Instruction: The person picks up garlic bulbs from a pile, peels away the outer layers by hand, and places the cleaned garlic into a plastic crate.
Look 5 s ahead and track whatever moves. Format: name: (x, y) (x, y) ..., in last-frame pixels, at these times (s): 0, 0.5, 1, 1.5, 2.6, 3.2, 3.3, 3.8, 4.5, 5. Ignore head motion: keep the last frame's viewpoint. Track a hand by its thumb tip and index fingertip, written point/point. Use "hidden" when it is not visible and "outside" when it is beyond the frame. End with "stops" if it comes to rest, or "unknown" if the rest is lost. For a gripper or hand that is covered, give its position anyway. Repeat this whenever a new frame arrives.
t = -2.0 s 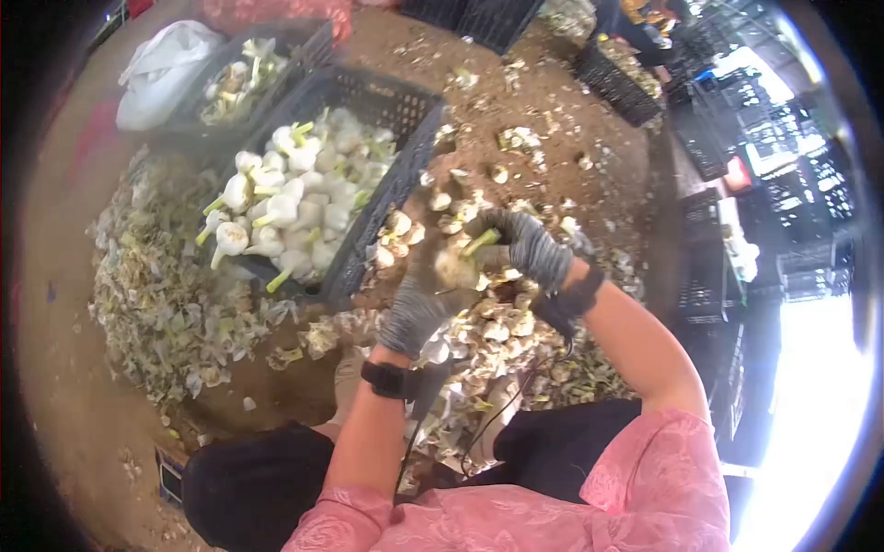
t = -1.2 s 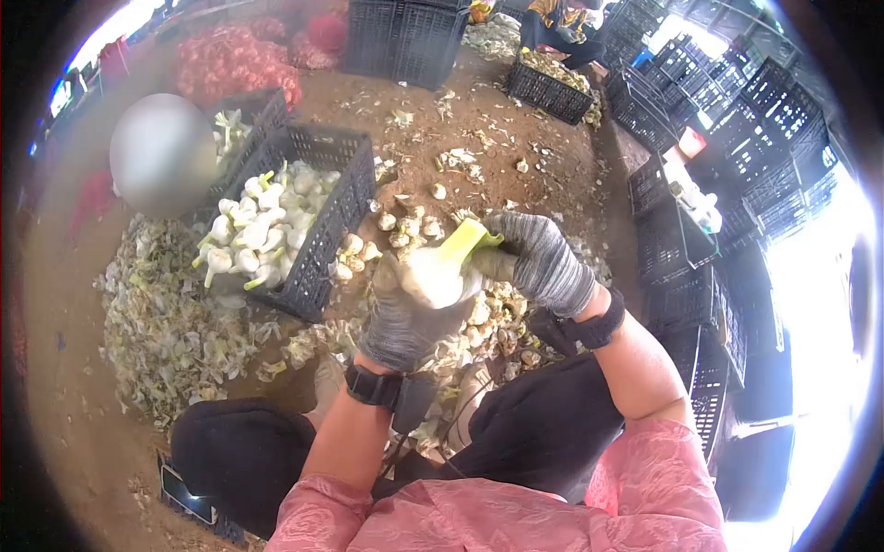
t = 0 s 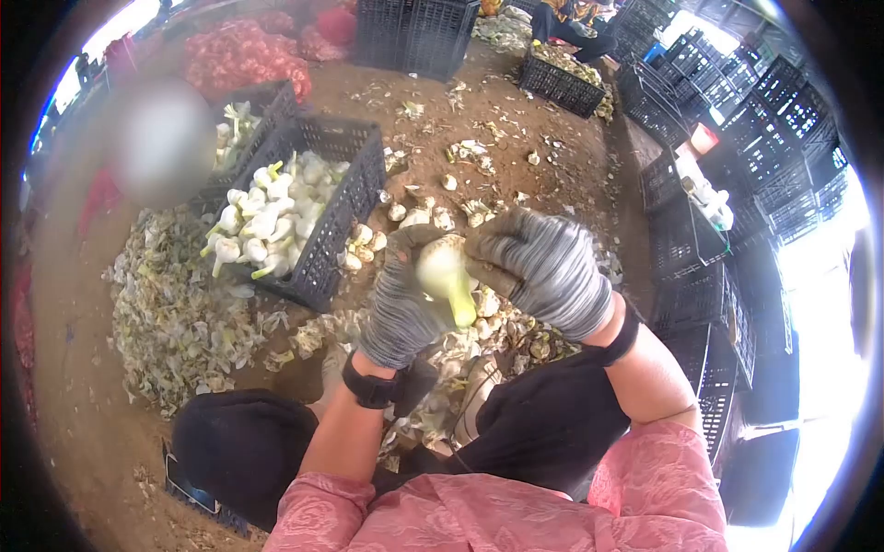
garlic bulb with green stem: (442, 268) (442, 269) (451, 270) (366, 248) hidden hidden hidden hidden hidden hidden
large garlic bulb with green stem: hidden hidden hidden hidden hidden (378, 234) (392, 256) (392, 242) (392, 217) (437, 222)
left hand: (469, 287)/(440, 236) (478, 301)/(443, 229) (452, 305)/(444, 237) (339, 228)/(386, 211) (386, 270)/(378, 265) (391, 232)/(378, 222) (399, 259)/(387, 250) (355, 262)/(348, 255) (371, 217)/(407, 215) (426, 221)/(434, 217)
right hand: (486, 270)/(484, 241) (493, 270)/(481, 255) (510, 223)/(504, 211) (492, 302)/(475, 286) (401, 226)/(397, 223) (364, 168)/(371, 164) (352, 154)/(359, 146) (349, 166)/(346, 165) (395, 196)/(390, 185) (455, 220)/(448, 209)

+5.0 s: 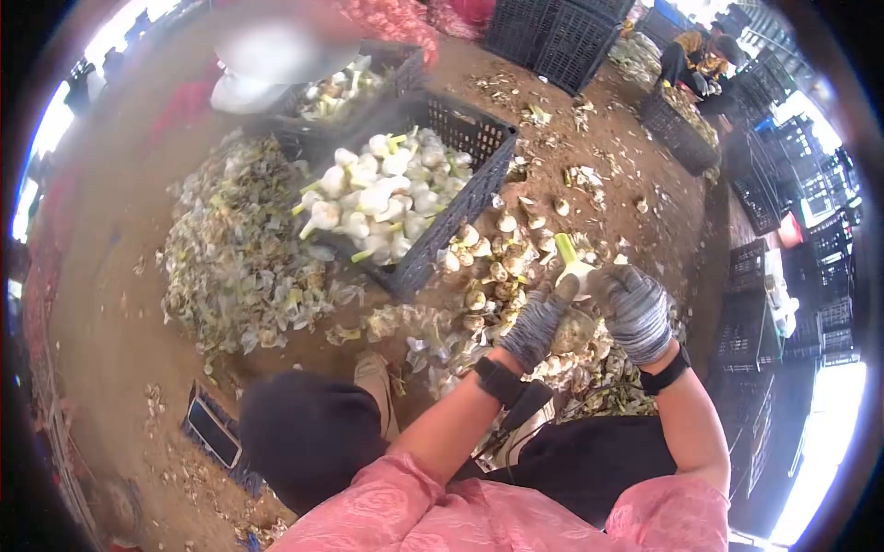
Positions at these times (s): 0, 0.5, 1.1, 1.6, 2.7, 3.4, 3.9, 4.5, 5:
large garlic bulb with green stem: (576, 277) (520, 250) (514, 270) (511, 281) (500, 279) (494, 241) (570, 318) (672, 443) (679, 428)
pair of peeled white garlic bulbs: hidden hidden hidden hidden hidden (500, 160) (685, 420) outside hidden
left hand: (572, 278)/(570, 266) (516, 250)/(522, 245) (502, 266)/(504, 265) (515, 284)/(510, 282) (492, 276)/(499, 278) (491, 246)/(498, 240) (616, 379)/(634, 365) (698, 419)/(691, 429) (686, 435)/(695, 408)
right hand: (601, 288)/(598, 275) (589, 279)/(590, 271) (333, 226)/(322, 210) (373, 172)/(358, 145) (363, 184)/(365, 172) (516, 144)/(494, 141) (720, 407)/(710, 394) outside (717, 479)/(737, 453)

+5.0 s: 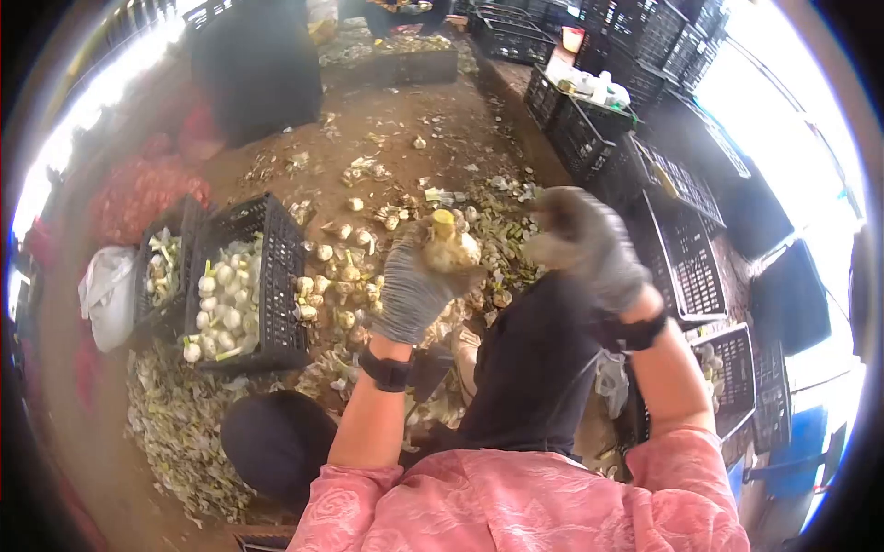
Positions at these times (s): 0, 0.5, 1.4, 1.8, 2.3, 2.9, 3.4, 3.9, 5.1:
large garlic bulb with green stem: (450, 250) (353, 248) (309, 247) (310, 247) (319, 252) (331, 244) (341, 255) (337, 236) (335, 266)
left hand: (457, 248)/(453, 224) (388, 263)/(342, 221) (310, 248)/(321, 227) (334, 260)/(303, 223) (316, 270)/(306, 225) (345, 257)/(330, 213) (324, 261)/(346, 229) (337, 247)/(327, 223) (304, 276)/(339, 237)
right hand: (541, 241)/(549, 206) (349, 243)/(352, 216) (338, 210)/(338, 213) (353, 228)/(351, 197) (374, 186)/(370, 169) (351, 264)/(335, 225) (365, 233)/(352, 219) (365, 217)/(354, 211) (369, 210)/(351, 209)

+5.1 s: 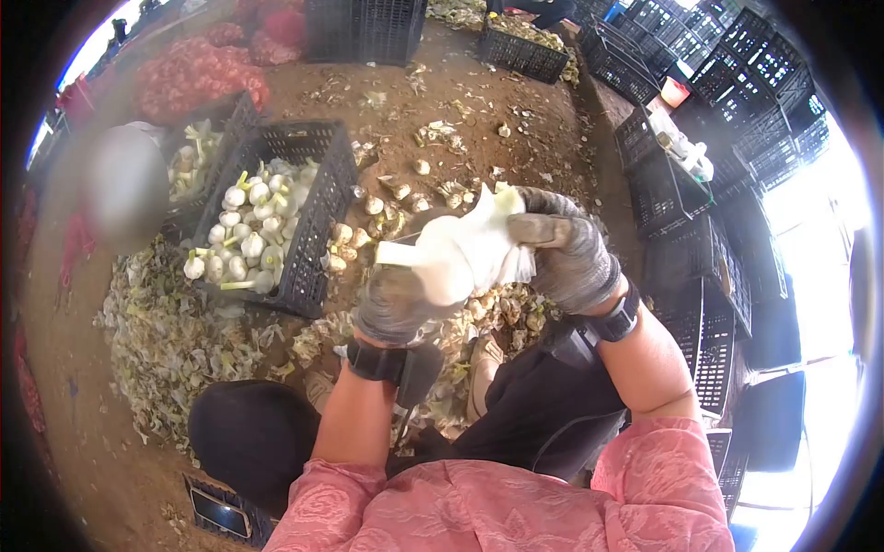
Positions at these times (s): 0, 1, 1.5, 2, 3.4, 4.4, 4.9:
large garlic bulb with green stem: (445, 262) (384, 250) (379, 242) (481, 226) hidden (426, 527) (562, 529)
left hand: (401, 261)/(447, 222) (341, 226)/(400, 187) (352, 237)/(392, 200) (465, 221)/(483, 212) (564, 244)/(548, 246) (372, 229)/(365, 230) (380, 236)/(373, 235)
right hand: (523, 219)/(493, 203) (464, 294)/(459, 255) (459, 298)/(450, 287) (480, 231)/(481, 209) (515, 499)/(524, 497) (461, 549)/(446, 545) (467, 527)/(462, 524)

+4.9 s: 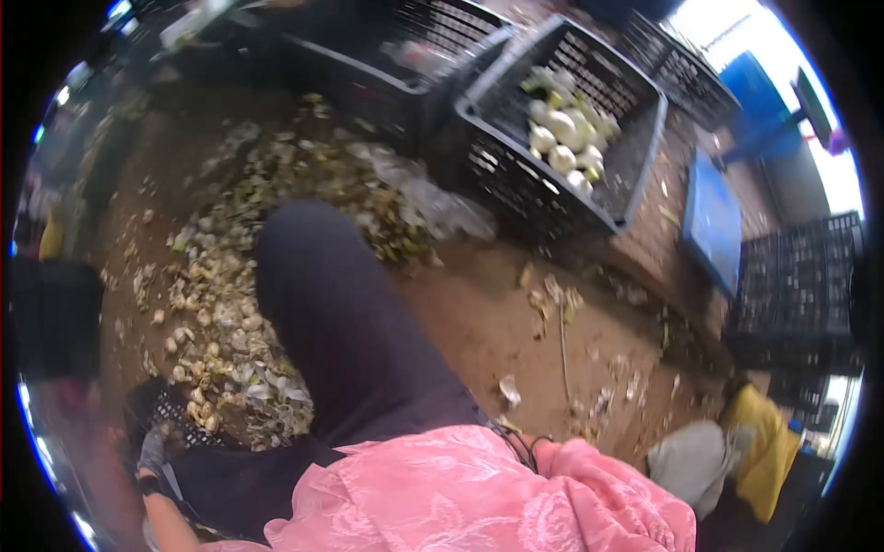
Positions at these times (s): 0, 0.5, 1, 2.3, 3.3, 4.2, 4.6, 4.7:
large garlic bulb with green stem: (516, 350) (591, 98) hidden hidden hidden hidden hidden hidden
garlic bulb with long stem: hidden hidden hidden hidden hidden (234, 362) (248, 372) (238, 382)
clump of loose garlic peels: hidden hidden hidden (204, 416) (196, 445) (171, 436) stops
left hand: (165, 424)/(168, 423) (163, 377)/(165, 371) (256, 377)/(248, 370) (312, 416)/(296, 397) (291, 438)/(285, 433) (260, 369)/(260, 366) (249, 373)/(246, 370) (243, 376)/(238, 374)
right hand: (479, 414)/(477, 414) (603, 138)/(581, 127) (291, 245)/(293, 215) (200, 284)/(196, 283) (289, 391)/(277, 401) (241, 350)/(235, 345) (250, 369)/(242, 365) (240, 371)/(232, 368)

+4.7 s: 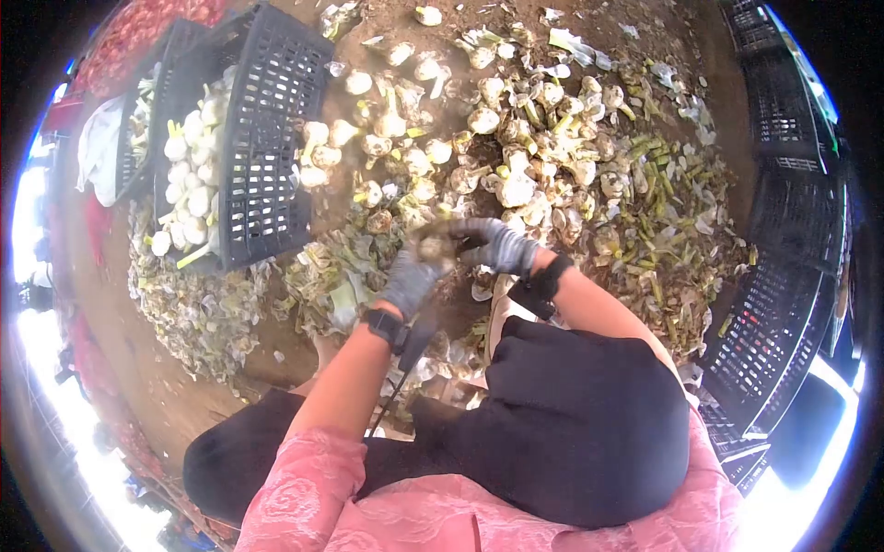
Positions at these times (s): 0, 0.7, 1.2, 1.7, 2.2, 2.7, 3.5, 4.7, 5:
garlic bulb with long stem: (432, 248) (428, 265) (428, 266) (424, 263) (416, 256) (411, 278) (418, 275) (413, 264) (412, 263)
left hand: (448, 256)/(433, 227) (455, 277)/(432, 236) (458, 277)/(422, 232) (367, 240)/(430, 244) (387, 247)/(430, 242) (395, 299)/(420, 249) (435, 297)/(421, 240) (421, 273)/(413, 238) (415, 274)/(413, 239)
right hand: (458, 256)/(446, 226) (444, 258)/(436, 237) (441, 253)/(435, 229) (453, 251)/(444, 241) (456, 245)/(448, 239) (491, 198)/(489, 208) (456, 249)/(449, 233) (439, 269)/(439, 259) (438, 264)/(440, 257)

